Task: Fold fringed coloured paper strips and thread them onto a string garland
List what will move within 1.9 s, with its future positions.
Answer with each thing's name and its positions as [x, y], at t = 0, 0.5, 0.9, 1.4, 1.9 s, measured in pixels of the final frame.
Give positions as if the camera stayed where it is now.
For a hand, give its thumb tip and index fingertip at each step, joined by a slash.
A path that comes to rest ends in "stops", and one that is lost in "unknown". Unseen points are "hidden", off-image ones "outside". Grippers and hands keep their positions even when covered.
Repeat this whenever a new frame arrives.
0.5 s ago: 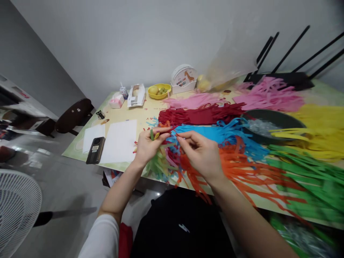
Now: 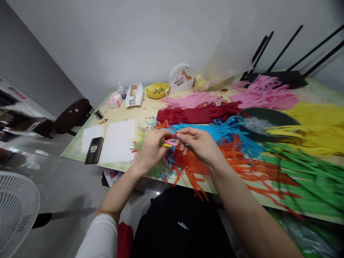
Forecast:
thin string with white threader: [177, 135] [232, 116] [167, 132] [177, 135] [178, 137]
left hand: [169, 141]/[175, 137] [154, 131]/[157, 130] [177, 144]/[171, 152] [165, 134]/[168, 129] [167, 137]/[171, 131]
right hand: [173, 136]/[174, 135] [297, 95]/[283, 95] [167, 132]/[167, 135] [177, 140]/[169, 136] [177, 145]/[167, 144]

